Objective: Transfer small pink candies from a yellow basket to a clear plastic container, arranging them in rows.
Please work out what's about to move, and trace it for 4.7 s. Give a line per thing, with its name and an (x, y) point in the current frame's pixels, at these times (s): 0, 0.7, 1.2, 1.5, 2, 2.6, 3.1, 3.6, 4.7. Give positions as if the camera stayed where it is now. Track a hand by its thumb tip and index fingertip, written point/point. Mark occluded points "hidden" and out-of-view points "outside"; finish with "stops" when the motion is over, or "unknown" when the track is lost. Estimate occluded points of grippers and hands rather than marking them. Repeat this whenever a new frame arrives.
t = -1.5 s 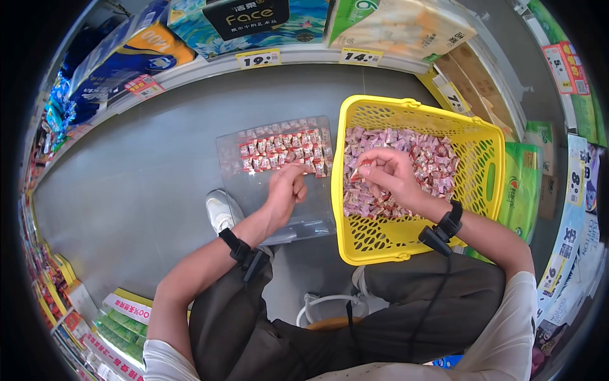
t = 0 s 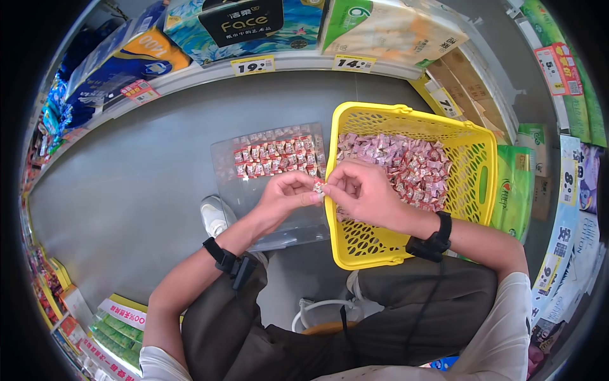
small red-and-white wrapped candy: (319, 189) (281, 176) (285, 175) stops
small red-and-white wrapped candy: hidden hidden hidden hidden hidden hidden (365, 205) (334, 208) (289, 165)
left hand: (314, 192)/(316, 182) (284, 176)/(282, 177) (286, 178)/(282, 176) (283, 177)/(277, 164) (283, 184)/(275, 174) (283, 189)/(280, 181) (288, 186)/(289, 182) (306, 193)/(311, 195) (287, 172)/(289, 173)
right hand: (329, 187)/(335, 185) (356, 161)/(357, 168) (358, 164)/(359, 169) (357, 166)/(358, 171) (357, 167)/(358, 172) (370, 198)/(373, 193) (366, 205)/(373, 197) (342, 213)/(340, 198) (349, 154)/(346, 159)

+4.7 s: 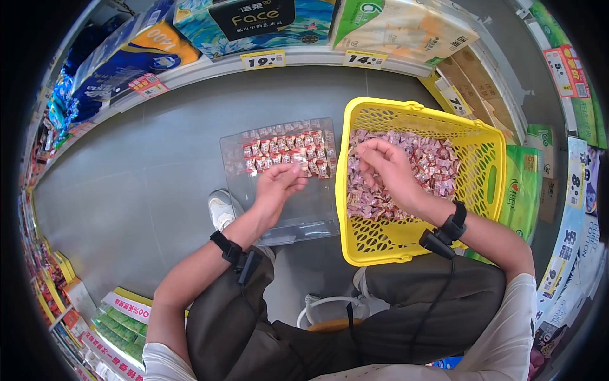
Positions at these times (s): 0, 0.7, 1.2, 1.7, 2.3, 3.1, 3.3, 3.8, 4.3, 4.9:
small red-and-white wrapped candy: (300, 160) (287, 176) stops
small red-and-white wrapped candy: hidden hidden hidden hidden (377, 182) (335, 186) (332, 184) (326, 192) (329, 190) (332, 179)
left hand: (297, 167)/(299, 167) (285, 178)/(286, 180) (286, 179)/(284, 178) (286, 189)/(277, 174) (287, 190)/(280, 174) (312, 176)/(320, 181) (324, 190)/(329, 188) (317, 186)/(321, 189) (319, 182)/(325, 189) (328, 182)/(330, 174)
right hand: (361, 149)/(357, 154) (371, 159)/(369, 162) (373, 161)/(371, 164) (379, 182)/(381, 175) (377, 186)/(384, 182) (350, 185)/(350, 178) (347, 184)/(348, 179) (342, 187)/(343, 178) (336, 190)/(330, 185) (336, 179)/(344, 182)

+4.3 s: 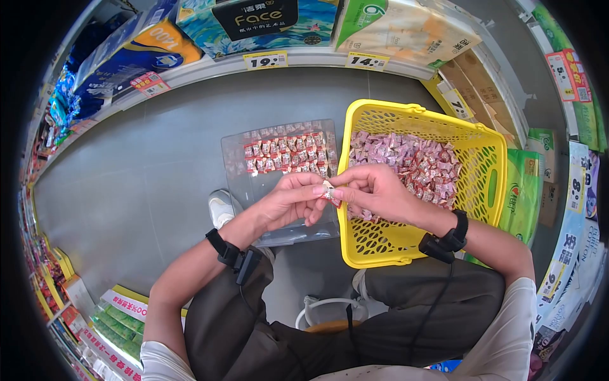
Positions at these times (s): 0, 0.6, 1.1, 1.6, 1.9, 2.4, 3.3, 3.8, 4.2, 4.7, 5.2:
small red-and-white wrapped candy: (329, 191) (333, 181) (280, 169) (278, 177) stops
small red-and-white wrapped candy: hidden hidden hidden hidden hidden hidden (374, 195) (339, 181) (337, 177) (335, 181) (324, 174)
left hand: (320, 183)/(325, 191) (328, 183)/(331, 175) (282, 164)/(282, 162) (279, 173)/(278, 171) (278, 176)/(273, 169) (275, 189)/(271, 171) (276, 178)/(275, 169) (308, 161)/(315, 159) (328, 193)/(329, 174) (330, 195)/(331, 178) (320, 184)/(322, 176)
right hand: (337, 192)/(330, 187) (336, 181)/(345, 184) (363, 151)/(364, 162) (371, 160)/(371, 168) (373, 160)/(374, 170) (379, 192)/(379, 184) (374, 199)/(381, 201) (350, 172)/(345, 174) (344, 167)/(347, 176) (342, 174)/(345, 183) (342, 170)/(342, 178)

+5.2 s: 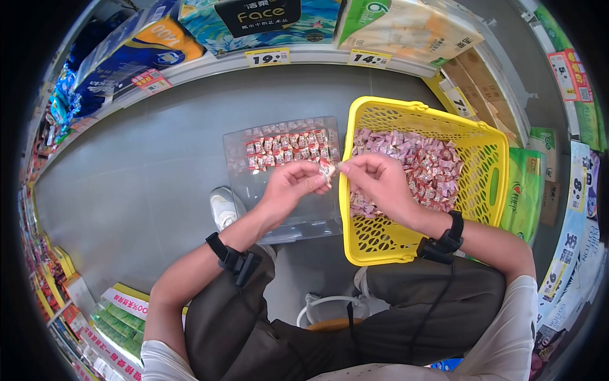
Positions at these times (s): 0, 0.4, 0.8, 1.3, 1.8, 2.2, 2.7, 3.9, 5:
small red-and-white wrapped candy: (327, 170) (268, 170) stops
small red-and-white wrapped candy: hidden hidden hidden hidden hidden (371, 206) (367, 208) (265, 175) (263, 176)
left hand: (323, 180)/(324, 173) (271, 169)/(270, 167) (271, 174)/(269, 173) (273, 180)/(263, 172) (276, 185)/(267, 170) (278, 182)/(273, 172) (302, 150)/(305, 149) (266, 167)/(271, 169) (268, 180)/(272, 182)
right hand: (345, 167)/(345, 175) (361, 154)/(359, 160) (371, 158)/(368, 163) (380, 195)/(378, 187) (386, 207)/(382, 198) (376, 202)/(378, 201) (364, 190)/(366, 189) (364, 163)/(361, 160) (393, 215)/(388, 204)

